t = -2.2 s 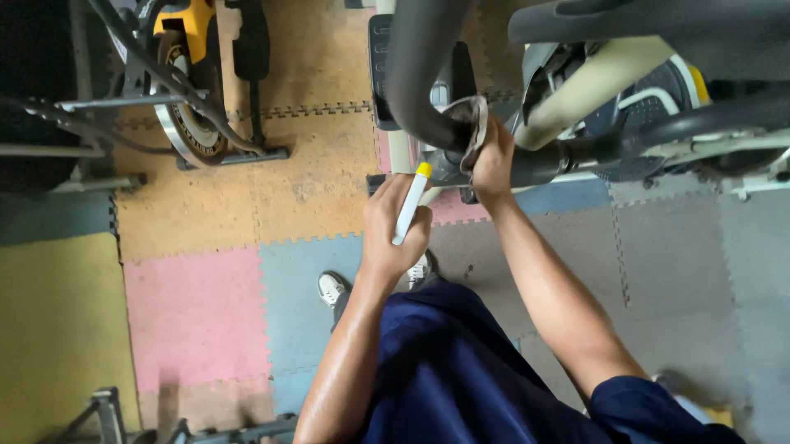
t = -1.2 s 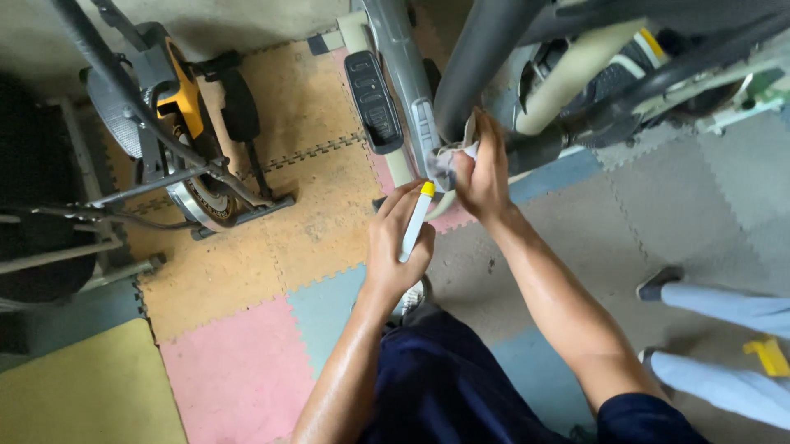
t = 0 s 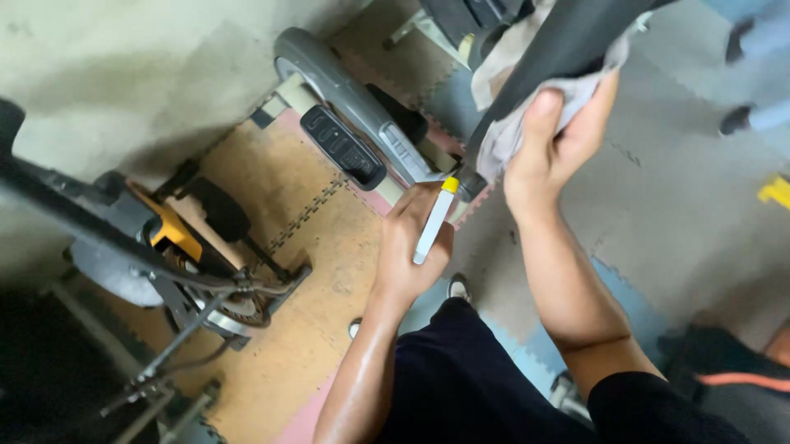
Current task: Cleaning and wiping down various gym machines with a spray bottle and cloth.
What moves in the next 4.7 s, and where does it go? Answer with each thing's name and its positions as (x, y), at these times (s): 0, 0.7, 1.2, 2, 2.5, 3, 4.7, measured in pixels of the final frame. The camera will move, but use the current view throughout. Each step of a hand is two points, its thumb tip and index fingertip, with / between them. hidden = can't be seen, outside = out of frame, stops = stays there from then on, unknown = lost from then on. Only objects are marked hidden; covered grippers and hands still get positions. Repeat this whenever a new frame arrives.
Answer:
spray bottle with white head and yellow nozzle: (431, 229) (393, 204) (419, 129) (452, 84) (453, 70) (440, 68) outside
grey-white cleaning cloth: (543, 105) (484, 163) (516, 150) (489, 144) (477, 158) (443, 192) hidden
left hand: (437, 232)/(452, 196) (394, 207)/(417, 169) (425, 139)/(454, 115) (448, 91)/(474, 97) (447, 75)/(475, 86) (442, 73)/(453, 85) outside/(448, 12)
right hand: (544, 104)/(568, 67) (472, 158)/(509, 143) (505, 161)/(554, 133) (464, 149)/(499, 133) (468, 152)/(507, 163) (441, 180)/(471, 198) unknown

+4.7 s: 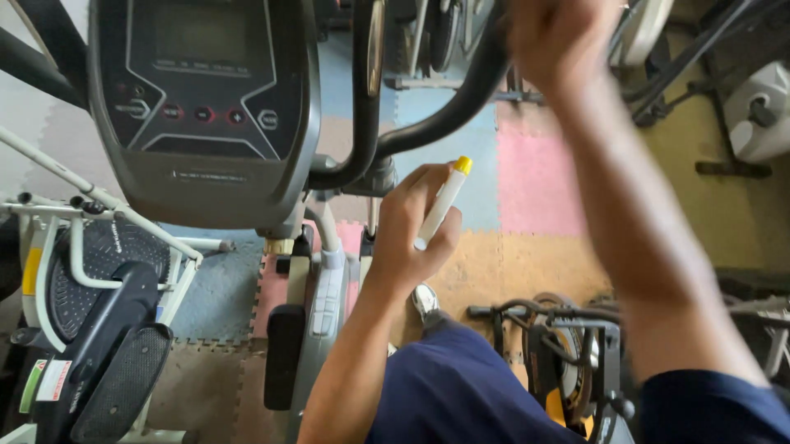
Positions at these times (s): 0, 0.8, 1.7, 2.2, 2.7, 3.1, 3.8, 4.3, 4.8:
spray bottle with white head and yellow nozzle: (438, 211) (469, 113) (391, 150) (367, 155) (365, 165) (381, 154) (369, 181) (381, 188) (364, 250)
grey-white cleaning cloth: hidden outside (480, 44) (455, 31) (411, 25) (384, 21) (360, 9) outside (370, 132)
left hand: (446, 208)/(458, 169) (477, 102)/(496, 45) (399, 138)/(402, 100) (371, 144)/(367, 87) (368, 160)/(365, 104) (383, 149)/(384, 101) (370, 171)/(356, 121) (384, 181)/(365, 135) (369, 238)/(355, 215)

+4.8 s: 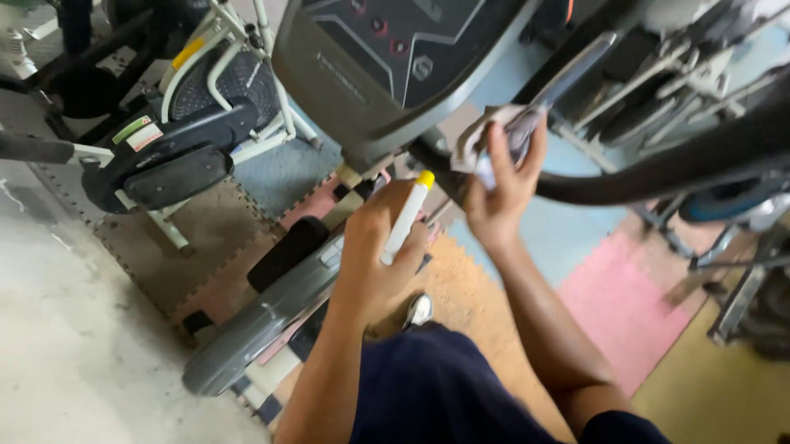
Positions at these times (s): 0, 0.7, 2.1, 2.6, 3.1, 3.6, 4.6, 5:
spray bottle with white head and yellow nozzle: (404, 226) (353, 232) (304, 231) (294, 215) (293, 204) (274, 228) (311, 248) (351, 245)
grey-white cleaning cloth: (494, 138) (465, 144) (474, 176) (380, 55) outside (377, 178) (409, 164) (430, 166)
left hand: (415, 220)/(421, 192) (359, 234)/(367, 221) (313, 233)/(327, 199) (306, 215)/(319, 189) (305, 197)/(316, 173) (285, 224)/(295, 198) (321, 247)/(328, 222) (361, 245)/(369, 208)
right hand: (490, 168)/(503, 123) (448, 174)/(461, 130) (413, 165)/(409, 140) (360, 109)/(363, 58) outside (392, 186)/(393, 168) (437, 144)/(425, 138) (434, 132)/(430, 127)

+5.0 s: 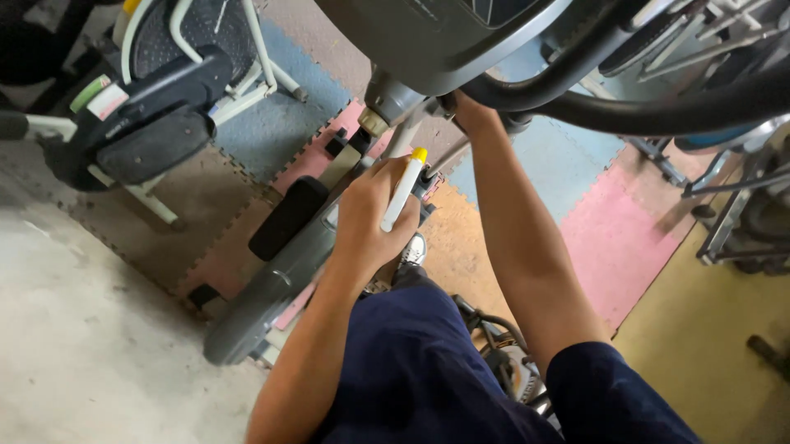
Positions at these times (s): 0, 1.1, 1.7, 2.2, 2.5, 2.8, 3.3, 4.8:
spray bottle with white head and yellow nozzle: (400, 197) (401, 195) (335, 249) (359, 232) (362, 225) (379, 216) (379, 235) (409, 219)
grey-white cleaning cloth: (444, 106) hidden (431, 130) (455, 120) (471, 114) (488, 108) (453, 138) (442, 161)
left hand: (410, 196)/(417, 154) (412, 198)/(404, 167) (345, 246)/(347, 222) (368, 230)/(369, 207) (369, 220)/(367, 200) (385, 210)/(383, 192) (384, 231)/(387, 215) (412, 218)/(416, 203)
right hand: (447, 66)/(442, 61) (438, 125)/(435, 109) (434, 138)/(441, 121) (405, 133)/(395, 116) (414, 134)/(397, 124) (443, 127)/(436, 115) (438, 152)/(430, 140) (446, 171)/(435, 164)

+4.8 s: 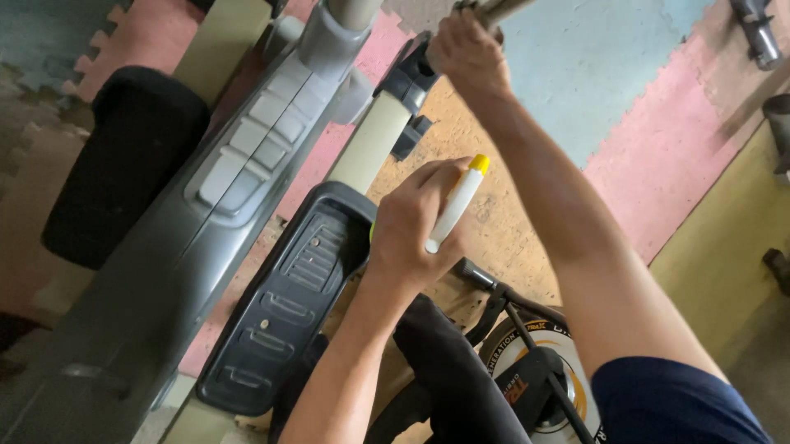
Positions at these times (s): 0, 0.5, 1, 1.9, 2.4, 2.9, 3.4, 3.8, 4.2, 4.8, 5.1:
spray bottle with white head and yellow nozzle: (451, 212) (430, 202) (397, 201) (374, 200) (367, 209) (346, 235) (360, 255) (366, 271) (354, 250) (312, 323) (283, 325)
grey-white cleaning cloth: (475, 19) hidden hidden (398, 87) (379, 102) (369, 107) (379, 131) (348, 173) (374, 128) (355, 209) (301, 205)
left hand: (461, 207)/(469, 157) (439, 198)/(447, 157) (405, 190)/(407, 165) (382, 193)/(381, 161) (376, 205)/(375, 175) (354, 223)/(351, 206) (366, 246)/(361, 211) (367, 269)/(369, 230) (356, 251)/(361, 216) (312, 320)/(314, 301) (288, 321)/(287, 286)

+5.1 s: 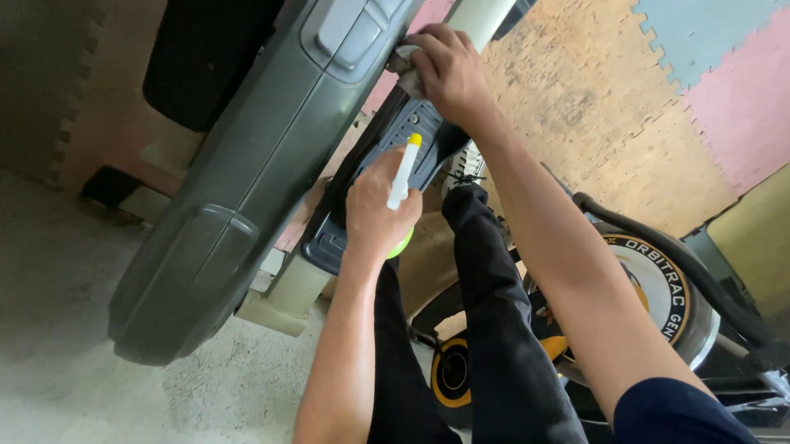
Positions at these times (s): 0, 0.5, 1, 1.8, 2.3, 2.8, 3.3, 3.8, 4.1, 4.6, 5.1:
spray bottle with white head and yellow nozzle: (400, 189) (393, 188) (376, 194) (312, 263) (351, 238) (389, 213) (408, 214) (431, 200) (423, 196) (389, 227) (371, 247)
grey-white cleaning cloth: (410, 68) (452, 79) (407, 74) (390, 94) (405, 88) (438, 91) (457, 147) (466, 106) (457, 125) (448, 133) (468, 144)
left hand: (406, 185)/(407, 149) (395, 189)/(399, 150) (381, 190)/(380, 157) (318, 262)/(318, 226) (351, 242)/(358, 205) (391, 211)/(403, 179) (416, 211)/(425, 180) (438, 195)/(448, 164) (431, 191)/(439, 161) (397, 222)/(398, 192) (380, 243)/(384, 215)
right hand: (423, 54)/(419, 40) (474, 74)/(472, 81) (402, 68)/(404, 75) (384, 87)/(397, 97) (409, 101)/(407, 74) (452, 111)/(435, 75) (463, 131)/(473, 135) (469, 106)/(467, 100) (467, 120)/(462, 123) (435, 159)/(445, 133) (440, 151)/(452, 136)

